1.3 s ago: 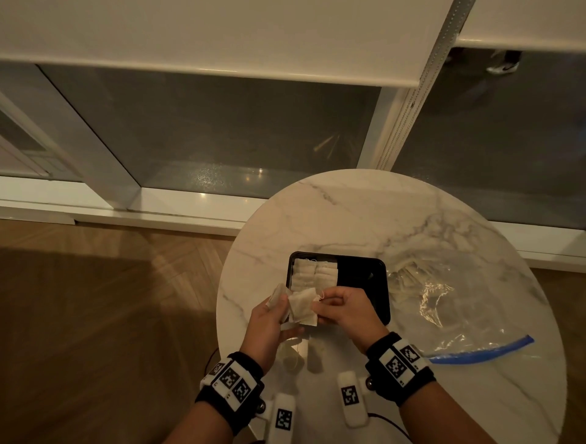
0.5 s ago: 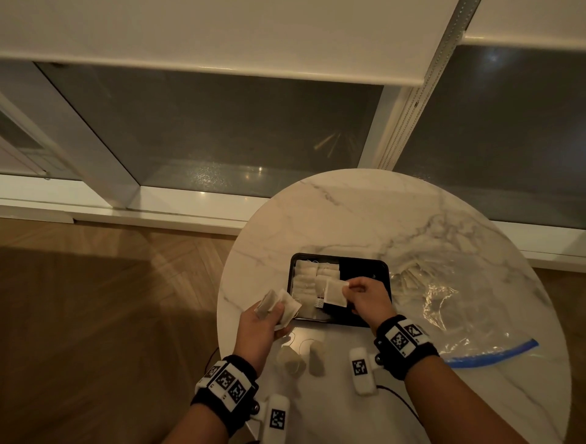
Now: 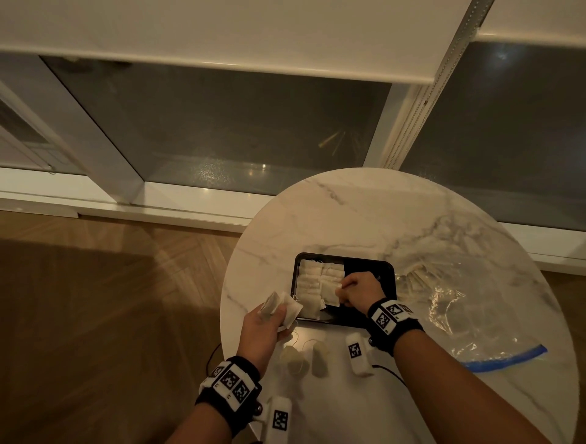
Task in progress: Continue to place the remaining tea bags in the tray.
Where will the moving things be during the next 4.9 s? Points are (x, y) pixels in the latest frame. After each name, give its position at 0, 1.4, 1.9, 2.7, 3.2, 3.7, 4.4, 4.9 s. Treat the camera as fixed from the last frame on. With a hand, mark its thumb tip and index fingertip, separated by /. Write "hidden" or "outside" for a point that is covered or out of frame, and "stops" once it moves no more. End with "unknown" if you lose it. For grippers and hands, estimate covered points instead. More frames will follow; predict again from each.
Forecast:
small bunch of white tea bags: (282, 308) (298, 306) (300, 307) (282, 315) stops
white tea bag: hidden hidden (322, 308) (333, 296) (332, 300) (331, 301) stops
left hand: (285, 304)/(289, 305) (295, 300)/(306, 301) (314, 310)/(317, 309) (286, 304)/(296, 312) (288, 307)/(297, 313) (287, 304)/(297, 311) (287, 301)/(300, 303) (284, 301)/(297, 303)
right hand: (338, 296)/(340, 290) (328, 298)/(327, 308) (323, 305)/(324, 307) (343, 294)/(342, 294) (339, 300)/(340, 297) (340, 296)/(342, 291) (342, 297)/(339, 291) (347, 293)/(346, 284)

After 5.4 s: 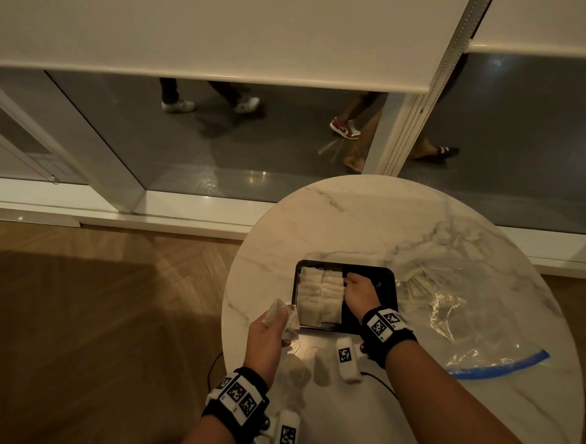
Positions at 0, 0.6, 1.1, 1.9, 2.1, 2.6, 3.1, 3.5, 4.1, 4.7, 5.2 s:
small bunch of white tea bags: (283, 315) (299, 306) (297, 309) (268, 306) (282, 313) (290, 316) (289, 318) (292, 318) hidden hidden hidden
white tea bag: hidden (316, 308) (315, 310) (337, 303) (340, 307) (335, 314) stops
white tea bag with string: hidden hidden hidden hidden hidden hidden hidden hidden (335, 318) (366, 303) (365, 296)
left hand: (284, 307)/(297, 308) (296, 298)/(315, 300) (292, 302)/(310, 302) (276, 302)/(285, 298) (288, 301)/(301, 313) (296, 307)/(304, 320) (296, 309)/(302, 323) (293, 307)/(303, 320) (329, 316)/(332, 313) (363, 338)/(346, 331) (354, 339)/(339, 332)
right hand: (344, 287)/(337, 277) (312, 311)/(308, 317) (320, 310)/(317, 311) (347, 300)/(343, 293) (347, 301)/(344, 297) (342, 310)/(341, 307) (337, 317)/(337, 310) (340, 310)/(342, 307) (345, 317)/(342, 322) (372, 304)/(371, 308) (371, 300)/(370, 302)

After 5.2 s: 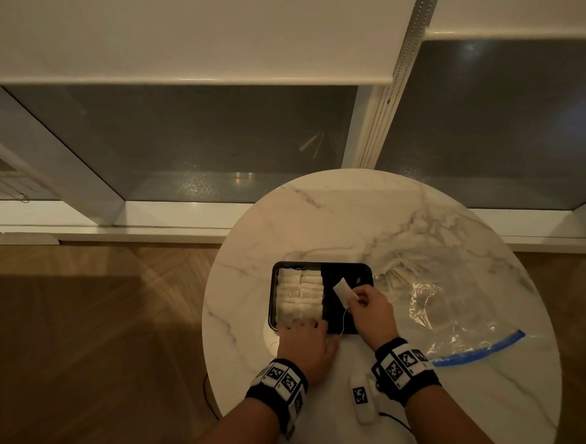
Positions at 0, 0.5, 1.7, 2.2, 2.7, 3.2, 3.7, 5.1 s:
white tea bag with string: (344, 292) (340, 291) (328, 280) (328, 278) (330, 279) (329, 280) (329, 286) (327, 282)
left hand: (335, 336)/(321, 330) (329, 334)/(316, 331) (329, 331)/(322, 318) (324, 337)/(320, 320) stops
right hand: (350, 296)/(349, 298) (349, 294)/(347, 293) (339, 281)/(335, 280) (338, 279)/(336, 278) (338, 284)/(337, 282) (337, 283)/(335, 287) (339, 285)/(337, 283) (335, 284)/(335, 281)

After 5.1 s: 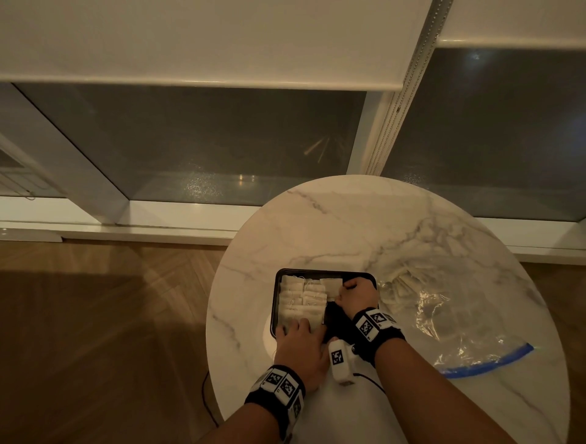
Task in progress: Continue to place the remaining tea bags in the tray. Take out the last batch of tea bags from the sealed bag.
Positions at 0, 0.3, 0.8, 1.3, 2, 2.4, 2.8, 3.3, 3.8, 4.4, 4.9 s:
black rectangular tray: (324, 304) (324, 304) (324, 304) (324, 304) (324, 304) (324, 304) (324, 304) (324, 304) (324, 304) (324, 304) (321, 316)
clear zip bag with blue seal: (446, 315) (446, 315) (446, 315) (446, 315) (450, 298) (444, 316) (444, 316) (443, 311) (435, 308) (458, 294) (466, 318)
white tea bag with string: (332, 288) (334, 291) (335, 300) stops
large bunch of white tea bags: hidden hidden hidden hidden hidden hidden hidden hidden hidden (461, 327) (517, 390)
left hand: (330, 340)/(323, 327) (332, 339)/(324, 332) (286, 348)/(291, 337) (337, 399)/(330, 384) (453, 378)/(444, 341) (427, 383)/(448, 351) (438, 392)/(463, 341) (447, 412)/(470, 355) (434, 393)/(455, 341) (431, 355)/(454, 316) (373, 373)/(366, 344)
right hand: (341, 291)/(340, 287) (344, 293)/(344, 286) (381, 304)/(380, 295) (446, 377)/(443, 372) (485, 386)/(468, 373) (464, 353)/(452, 350) (462, 290)/(468, 289) (454, 340)/(442, 312) (428, 330)/(418, 306) (459, 319)/(451, 313) (534, 386)/(509, 376)

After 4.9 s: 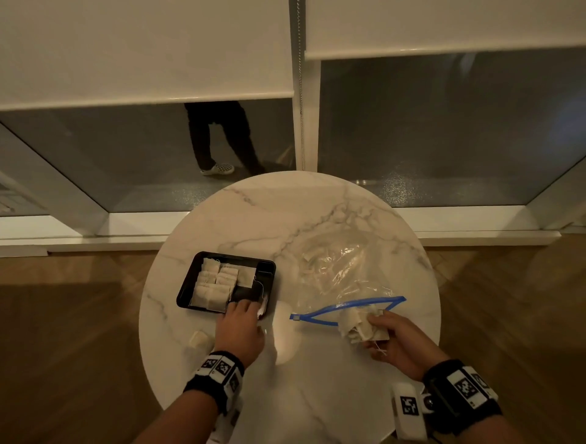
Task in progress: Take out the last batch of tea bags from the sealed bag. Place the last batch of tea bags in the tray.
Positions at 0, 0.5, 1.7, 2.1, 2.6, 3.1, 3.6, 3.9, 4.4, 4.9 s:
large bunch of white tea bags: (361, 324) (346, 331) (239, 330) (238, 338) (225, 333) (209, 334) (184, 323) (175, 315) (171, 310) (171, 308)
white tea bag: hidden (324, 372) (324, 372) (324, 372) (316, 381) (314, 372) (294, 322) (279, 290) (280, 285) (281, 284)
left hand: (261, 325)/(260, 303) (261, 316)/(271, 302) (235, 305)/(257, 307) (244, 327)/(254, 319) (223, 324)/(231, 315) (205, 324)/(214, 315) (181, 312)/(190, 304) (171, 305)/(181, 296) (169, 300)/(176, 293) (169, 299)/(176, 292)
right hand: (368, 318)/(360, 316) (358, 331)/(342, 325) (242, 325)/(235, 323) (244, 328)/(251, 318) (278, 378)/(295, 366) (277, 379)/(286, 364) (247, 327)/(246, 323) (249, 297)/(251, 283) (258, 285)/(260, 275) (250, 279)/(266, 269)

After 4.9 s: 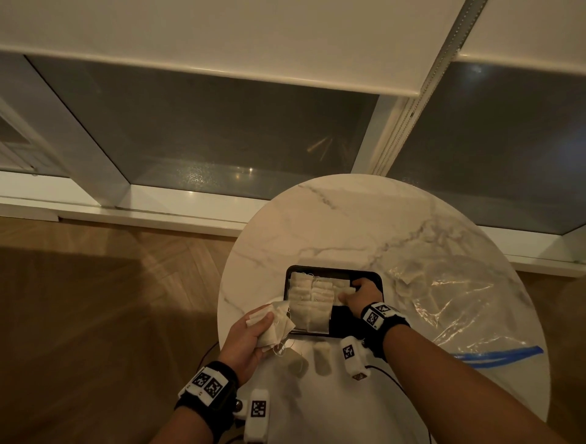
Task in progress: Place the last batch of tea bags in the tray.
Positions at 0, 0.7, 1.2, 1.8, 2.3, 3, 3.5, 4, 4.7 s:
large bunch of white tea bags: (272, 324) (274, 323) (276, 322) (276, 320) (275, 320) (276, 320) (295, 316) (323, 331) (297, 329)
white tea bag: hidden hidden hidden hidden hidden hidden hidden (337, 309) (345, 292)
left hand: (272, 315)/(273, 306) (275, 315)/(277, 305) (277, 315)/(279, 304) (277, 312)/(279, 303) (276, 312)/(277, 302) (277, 312)/(278, 302) (295, 307)/(296, 296) (328, 322)/(328, 307) (298, 320)/(298, 311)
right hand: (341, 295)/(354, 285) (353, 292)/(352, 289) (350, 293)/(351, 284) (340, 282)/(346, 282) (336, 285)/(351, 281) (354, 288)/(351, 282) (354, 292)/(350, 290) (341, 309)/(336, 309) (350, 291)/(351, 297)

